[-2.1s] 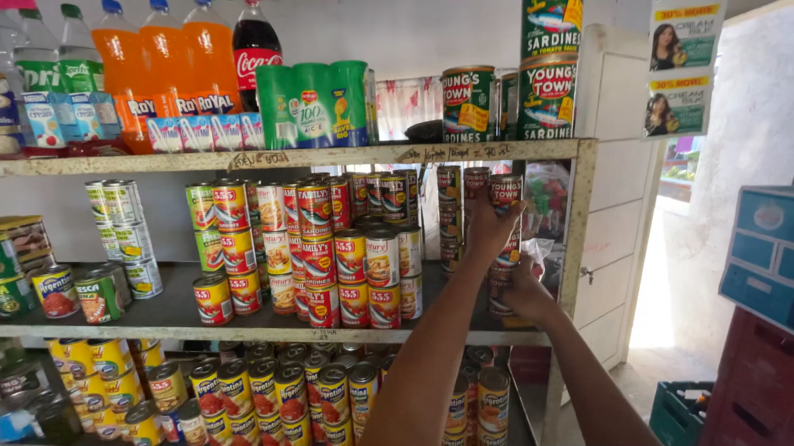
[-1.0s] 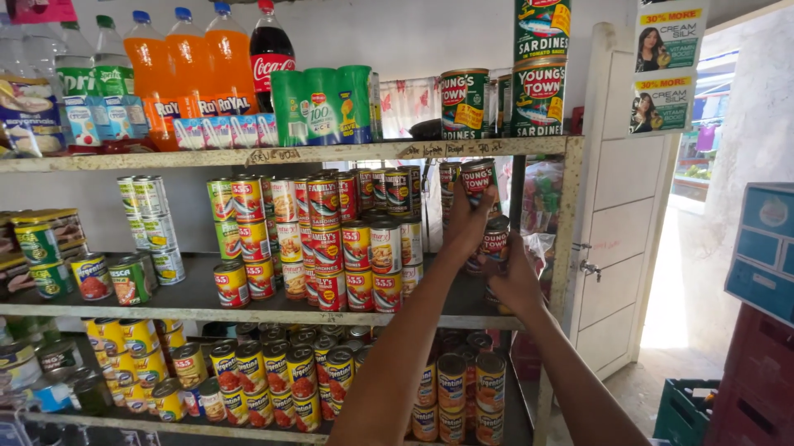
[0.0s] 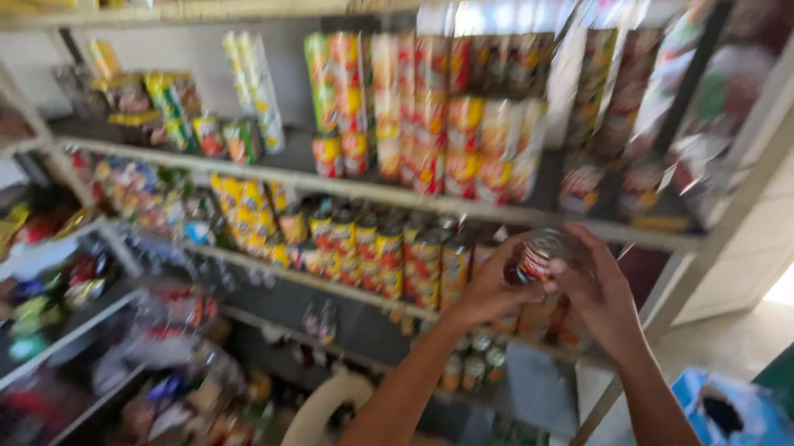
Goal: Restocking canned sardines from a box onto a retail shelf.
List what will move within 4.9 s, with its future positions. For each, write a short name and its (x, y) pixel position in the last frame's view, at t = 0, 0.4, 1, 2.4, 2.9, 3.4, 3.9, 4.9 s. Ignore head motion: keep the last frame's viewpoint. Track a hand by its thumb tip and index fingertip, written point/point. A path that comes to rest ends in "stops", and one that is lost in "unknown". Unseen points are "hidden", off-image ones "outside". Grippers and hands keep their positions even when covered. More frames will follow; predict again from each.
red Young's Town sardine can: (536, 258) (459, 401) (439, 430) hidden hidden hidden (435, 439) (435, 439)
red Young's Town sardine can: (579, 186) (579, 186) (579, 186) (579, 186) (596, 193) (559, 287) outside outside
left hand: (546, 290)/(536, 238) (452, 425)/(454, 381) outside/(424, 433) (510, 312)/(518, 278) (616, 218)/(565, 167) (582, 310)/(547, 258) outside/(444, 434) outside/(441, 443)
right hand: (557, 267)/(567, 230) (445, 406)/(456, 373) (428, 431)/(431, 409) (528, 316)/(533, 285) (628, 272)/(640, 227) (608, 295)/(594, 271) outside/(451, 439) outside/(451, 440)

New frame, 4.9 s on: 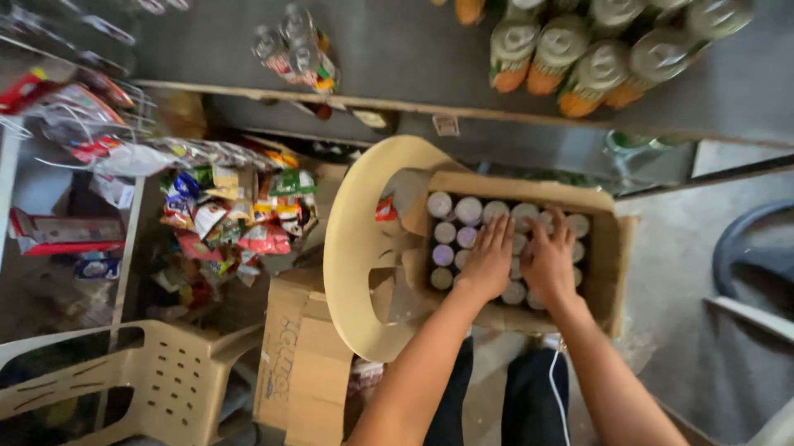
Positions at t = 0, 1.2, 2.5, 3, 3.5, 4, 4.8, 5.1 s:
red Young's Town sardine can: (550, 224) hidden hidden (535, 234) stops
red Young's Town sardine can: hidden hidden (585, 297) (558, 253) (569, 246) hidden hidden hidden

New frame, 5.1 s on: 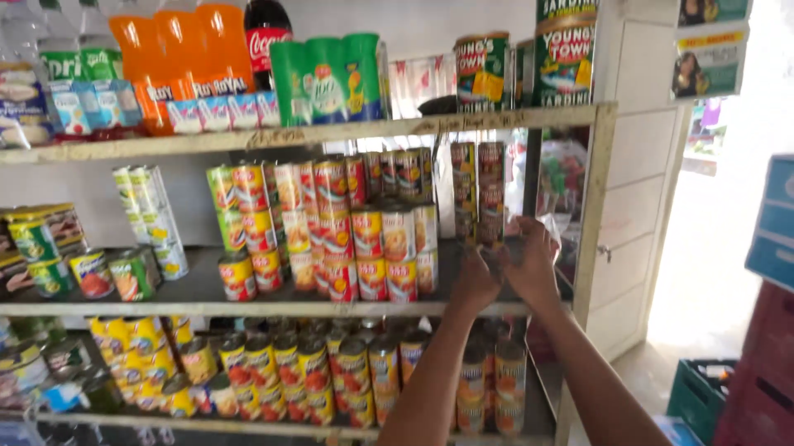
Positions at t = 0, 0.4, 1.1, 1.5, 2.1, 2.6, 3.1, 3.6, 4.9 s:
red Young's Town sardine can: (491, 161) (491, 161) (499, 179) (482, 216) (464, 307) outside outside outside hidden
red Young's Town sardine can: (491, 197) (491, 197) (494, 219) (487, 269) (503, 251) hidden hidden hidden (508, 253)
left hand: (509, 268)/(485, 239) (513, 283)/(476, 239) (516, 273)/(463, 236) (499, 275)/(464, 222) (468, 316)/(470, 300) outside outside outside (521, 274)/(493, 233)
right hand: (506, 248)/(522, 218) (479, 208)/(514, 185) (491, 203)/(501, 196) (477, 245)/(488, 232) (472, 347)/(478, 316) outside outside outside (519, 294)/(537, 258)

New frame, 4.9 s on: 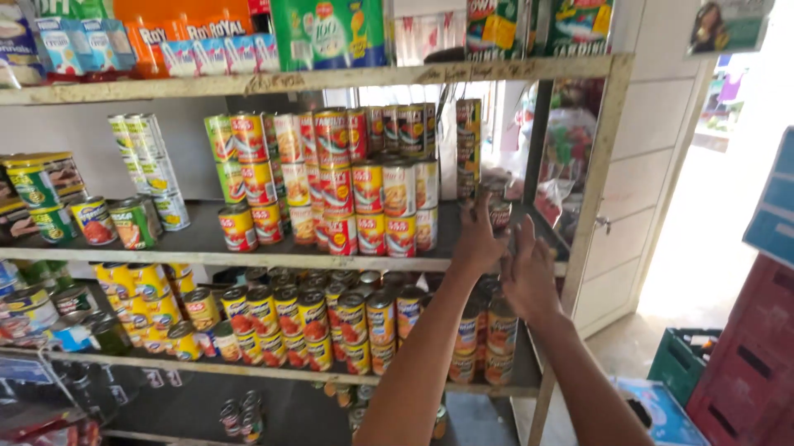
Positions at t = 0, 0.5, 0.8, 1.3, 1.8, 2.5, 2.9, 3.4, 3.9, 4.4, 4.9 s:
red Young's Town sardine can: (498, 213) (474, 239) (433, 338) outside outside outside stops
red Young's Town sardine can: (498, 182) (498, 182) (498, 182) (498, 182) (498, 182) (498, 182) (498, 182) (498, 182) (506, 208) (501, 214) (505, 221)
left hand: (509, 235)/(483, 192) (477, 229)/(471, 218) (413, 301)/(434, 289) outside outside outside (406, 411)/(403, 396) (521, 254)/(516, 233) (507, 258)/(475, 214) (501, 243)/(488, 192) (509, 237)/(479, 191)
right hand: (505, 255)/(526, 219) (527, 266)/(532, 243) (462, 338)/(458, 314) outside outside outside (412, 416)/(413, 392) (536, 255)/(540, 231) (504, 215)/(510, 192) (494, 232)/(481, 214) (499, 231)/(499, 219)

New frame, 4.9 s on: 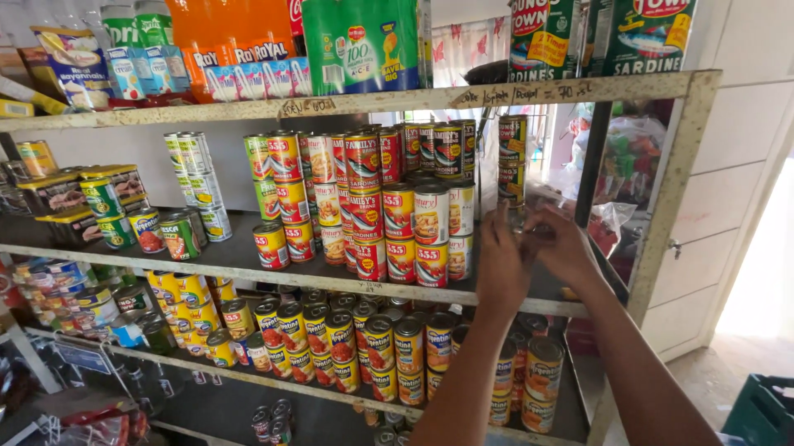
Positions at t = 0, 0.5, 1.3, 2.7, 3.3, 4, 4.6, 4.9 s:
red Young's Town sardine can: (528, 233) (491, 322) outside hidden hidden hidden hidden hidden
green Young's Town sardine can: (512, 136) (512, 136) (512, 136) (512, 136) (512, 136) (512, 136) (488, 141) (508, 142)
green Young's Town sardine can: (511, 178) (511, 178) (511, 178) (511, 178) (511, 178) (511, 178) (489, 188) (501, 193)
green Young's Town sardine can: (511, 213) (511, 213) (511, 213) (511, 213) (511, 213) (511, 213) (490, 218) (499, 231)
left hand: (530, 249)/(499, 202) (504, 362)/(477, 277) outside outside (489, 314)/(495, 279) (528, 263)/(491, 227) (530, 271)/(493, 227) (527, 268)/(490, 214)
right hand: (522, 243)/(523, 231) (497, 336)/(503, 284) outside outside (510, 312)/(512, 282) (497, 192)/(543, 162) (481, 173)/(508, 160) (500, 172)/(521, 164)

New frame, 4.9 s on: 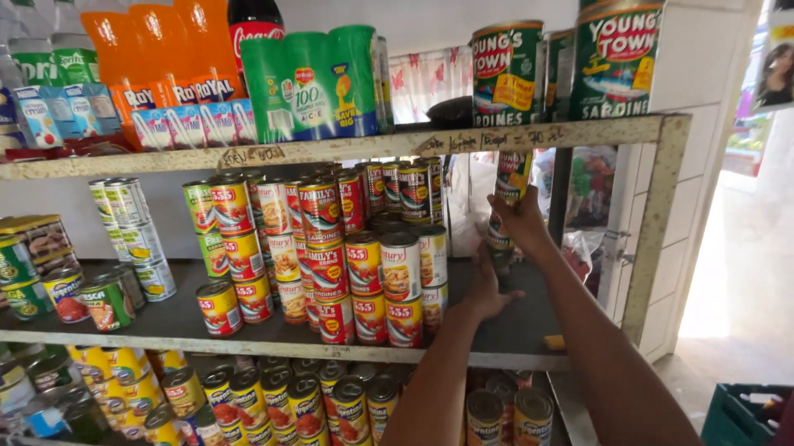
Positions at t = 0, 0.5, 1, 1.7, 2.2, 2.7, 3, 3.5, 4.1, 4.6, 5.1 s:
green Young's Town sardine can: (512, 173) (562, 205) (542, 252) (462, 433) outside outside outside outside hidden hidden hidden
green Young's Town sardine can: (501, 224) (545, 254) (533, 298) (544, 292) stops
green Young's Town sardine can: (499, 263) (502, 263) (506, 282) stops
left hand: (524, 296)/(481, 240) (518, 277)/(485, 244) (518, 293)/(496, 243) (431, 389)/(461, 372) outside outside outside outside outside (525, 314)/(512, 282) (525, 293)/(475, 256)
right hand: (493, 198)/(513, 189) (535, 221)/(560, 212) (519, 260)/(539, 241) (472, 426)/(481, 384) outside outside outside outside outside (545, 345)/(535, 318) (541, 353)/(537, 313)

